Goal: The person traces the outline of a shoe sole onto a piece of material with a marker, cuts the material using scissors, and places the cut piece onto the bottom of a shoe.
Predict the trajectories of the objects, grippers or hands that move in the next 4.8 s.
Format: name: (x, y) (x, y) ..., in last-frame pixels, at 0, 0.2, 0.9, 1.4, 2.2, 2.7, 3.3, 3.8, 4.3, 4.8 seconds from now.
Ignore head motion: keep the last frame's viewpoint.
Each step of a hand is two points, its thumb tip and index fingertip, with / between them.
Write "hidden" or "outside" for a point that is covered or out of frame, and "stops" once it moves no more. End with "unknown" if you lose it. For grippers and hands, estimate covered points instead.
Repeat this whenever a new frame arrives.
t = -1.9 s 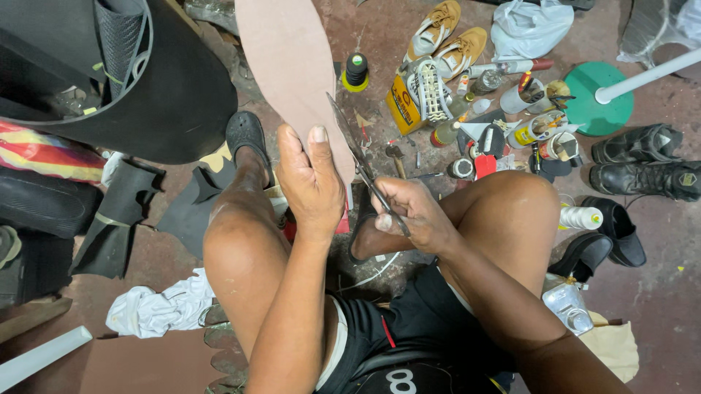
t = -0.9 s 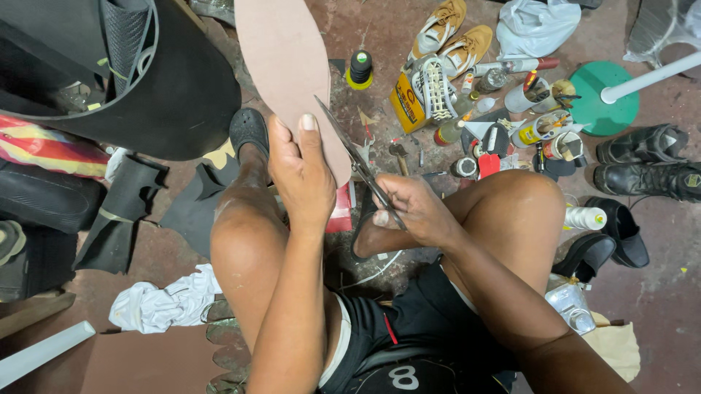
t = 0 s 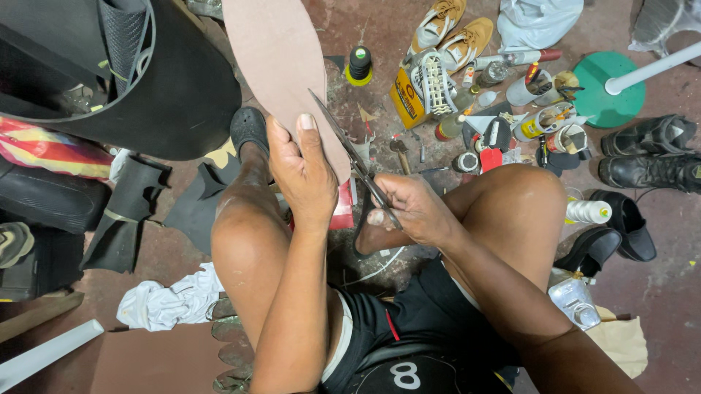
pinkish-brown sole cutout: (287, 74) (302, 73) (297, 76) (298, 82) (301, 85) (302, 90) (295, 89) (262, 89) (303, 87) (308, 87)
large metal scissors: (357, 162) (364, 162) (362, 161) (367, 166) (373, 168) (368, 171) (367, 165) (366, 178) (371, 164) (371, 165)
left hand: (304, 118)/(301, 102) (316, 122)/(318, 113) (316, 121)/(316, 112) (314, 125)/(311, 99) (325, 128)/(314, 102) (311, 123)/(310, 99) (312, 123)/(300, 98) (288, 119)/(277, 98) (320, 120)/(307, 94) (324, 117)/(310, 93)
right hand: (368, 217)/(384, 213) (376, 216)/(384, 210) (372, 216)/(388, 210) (389, 220)/(387, 217) (384, 223)/(395, 213) (381, 224)/(393, 215) (374, 220)/(367, 210) (389, 230)/(393, 219) (384, 216)/(399, 210) (374, 219)/(386, 214)

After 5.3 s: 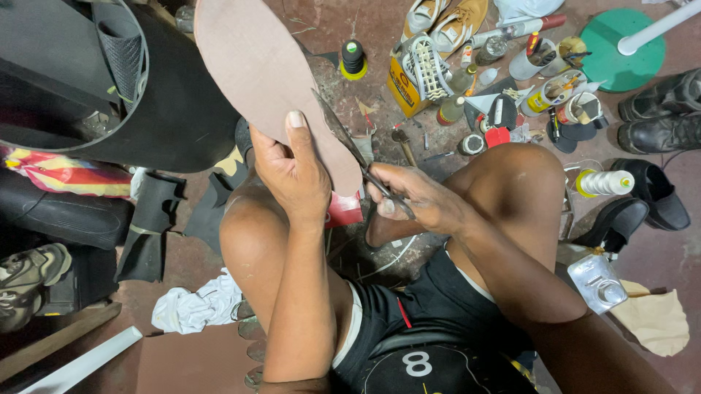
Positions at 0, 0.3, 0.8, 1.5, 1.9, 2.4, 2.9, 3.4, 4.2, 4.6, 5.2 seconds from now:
pinkish-brown sole cutout: (272, 85) (279, 87) (270, 86) (275, 84) (268, 94) (274, 105) (268, 104) (276, 103) (285, 107) (280, 108) (269, 118)
large metal scissors: (359, 160) (359, 155) (355, 151) (356, 149) (350, 154) (349, 147) (345, 144) (348, 144) (351, 140) (348, 139) (371, 205)
left hand: (293, 117)/(278, 94) (299, 117)/(283, 94) (294, 116)/(278, 97) (300, 119)/(285, 101) (287, 114)/(279, 91) (295, 120)/(287, 108) (292, 120)/(284, 106) (299, 121)/(293, 106) (307, 124)/(301, 109) (304, 123)/(298, 109) (282, 116)/(271, 102)
right hand: (379, 208)/(385, 201) (375, 207)/(388, 197) (368, 209)/(385, 201) (367, 207)/(376, 201) (365, 211)/(364, 205) (369, 207)/(358, 198) (367, 213)/(366, 205) (372, 211)/(351, 190) (374, 210)/(361, 198) (368, 210)/(361, 201) (358, 221)/(351, 194)

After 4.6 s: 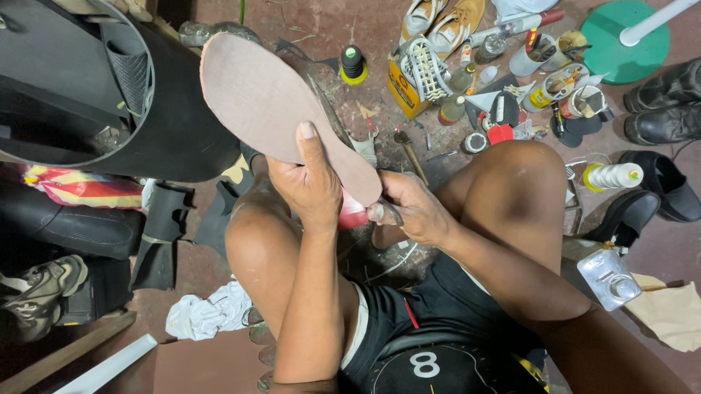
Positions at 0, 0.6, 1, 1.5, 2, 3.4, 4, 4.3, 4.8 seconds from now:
pinkish-brown sole cutout: (280, 114) (271, 124) (273, 126) (252, 131) (278, 126) (274, 129) (292, 127) stops
large metal scissors: (348, 142) (373, 206) (351, 167) (364, 202) (379, 210) (383, 215) (355, 150) (354, 151) (351, 145)
left hand: (304, 128)/(298, 114) (283, 122)/(272, 108) (283, 121)/(273, 108) (260, 127)/(254, 120) (288, 121)/(267, 111) (296, 122)/(268, 111) (313, 126)/(286, 115) stops
right hand: (370, 210)/(363, 203) (360, 222)/(354, 196) (378, 216)/(365, 211) (357, 222)/(369, 217) (359, 214)/(349, 193) (362, 216)/(356, 205) (381, 205)/(370, 211) (373, 204)/(368, 210) (370, 207)/(364, 209)

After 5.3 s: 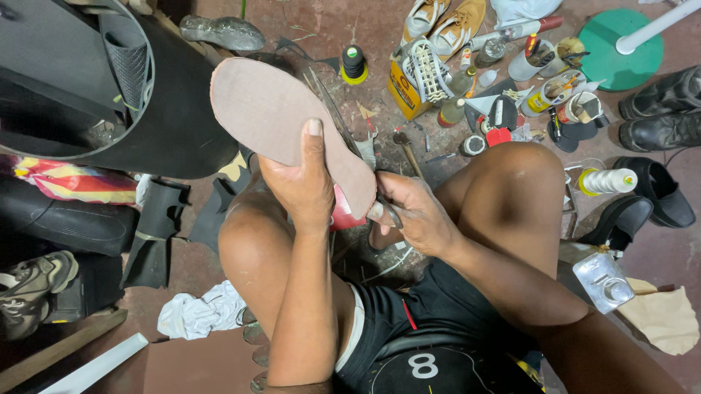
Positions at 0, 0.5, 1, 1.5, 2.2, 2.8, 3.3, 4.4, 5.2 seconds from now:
pinkish-brown sole cutout: (290, 128) (297, 128) (290, 128) (299, 130) (301, 129) (296, 129) (296, 134) (300, 134) (306, 137)
left hand: (313, 124)/(287, 112) (321, 127)/(299, 113) (314, 127)/(293, 113) (323, 130)/(303, 114) (325, 132)/(299, 115) (320, 131)/(298, 119) (323, 135)/(299, 117) (326, 137)/(304, 120) (329, 141)/(309, 120)
right hand: (365, 209)/(358, 203) (375, 202)/(364, 205) (369, 208)/(365, 212) (372, 201)/(371, 206) (375, 202)/(369, 200) (374, 209)/(381, 208) (375, 208)/(378, 208) (381, 210)/(380, 207) (377, 206)/(387, 206)

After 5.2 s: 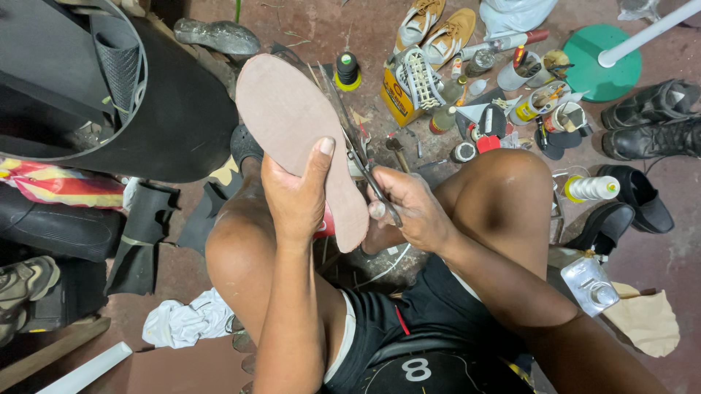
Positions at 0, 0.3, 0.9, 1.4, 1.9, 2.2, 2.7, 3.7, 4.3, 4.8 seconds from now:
pinkish-brown sole cutout: (302, 139) (299, 138) (281, 135) (279, 131) (286, 139) (287, 137) (304, 146) (226, 170) (315, 102) (380, 99)
large metal scissors: (357, 156) (355, 152) (351, 164) (336, 148) (340, 150) (393, 121) (495, 85) hidden hidden hidden
white sneaker with glue-stained sole: hidden hidden hidden hidden hidden hidden hidden (308, 179) (308, 179) (270, 209)
left hand: (325, 142)/(305, 122) (322, 141)/(304, 122) (291, 132)/(277, 113) (298, 129)/(269, 115) (299, 131)/(278, 112) (270, 129)/(286, 113) (288, 129)/(291, 118) (170, 176)/(261, 126) (218, 160)/(282, 176) (228, 214)/(239, 227)
right hand: (371, 206)/(380, 208) (373, 202)/(372, 200) (369, 205)/(356, 199) (355, 215)/(348, 205) (355, 206)/(345, 197) (401, 172)/(393, 173) (490, 136)/(486, 134) (461, 144)/(465, 146) (307, 92)/(294, 66) (385, 59)/(371, 52)

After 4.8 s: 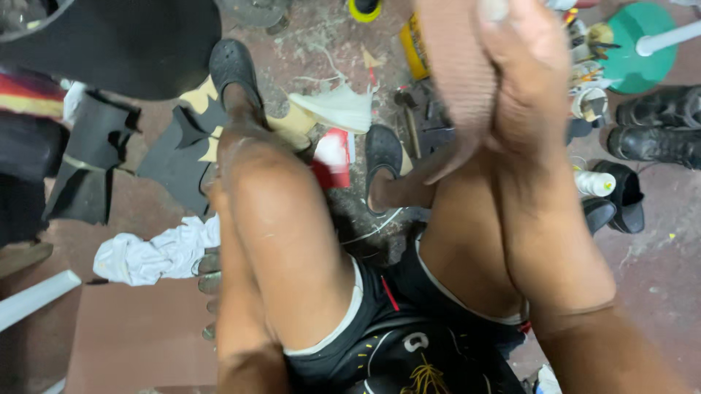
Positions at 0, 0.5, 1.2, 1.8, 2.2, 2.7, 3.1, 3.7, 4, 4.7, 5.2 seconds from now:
pinkish-brown sole cutout: (458, 71) (481, 46) (429, 57) (317, 139) (249, 150) (451, 96) (476, 103) (487, 78) (473, 67) (336, 107) (294, 136)
white sneaker with glue-stained sole: (270, 161) (245, 163) (216, 169) (165, 179) (147, 142) (195, 205) (234, 187) (294, 158) (294, 158) (294, 158) hidden
white sneaker with glue-stained sole: (335, 108) (335, 108) (335, 108) (335, 108) (335, 108) (335, 108) (335, 108) (335, 108) (329, 89) (285, 116) (255, 148)
left hand: (214, 152)/(225, 168) (228, 152)/(237, 157) (293, 202)/(269, 183) (195, 206)/(168, 174) (246, 195)/(189, 102) (209, 219)/(176, 207) (225, 94)/(199, 50) (299, 101)/(294, 92) (312, 89)/(307, 78) outside/(305, 37) outside/(282, 21)
right hand: (488, 20)/(465, 2) (515, 36)/(492, 38) (468, 39)/(439, 5) (338, 116)/(328, 84) (277, 119)/(261, 74) (484, 37)/(452, 10) (530, 68)/(502, 66) (548, 59)/(525, 62) (532, 44)/(506, 41) (351, 79)/(359, 68) (301, 96)/(302, 35)

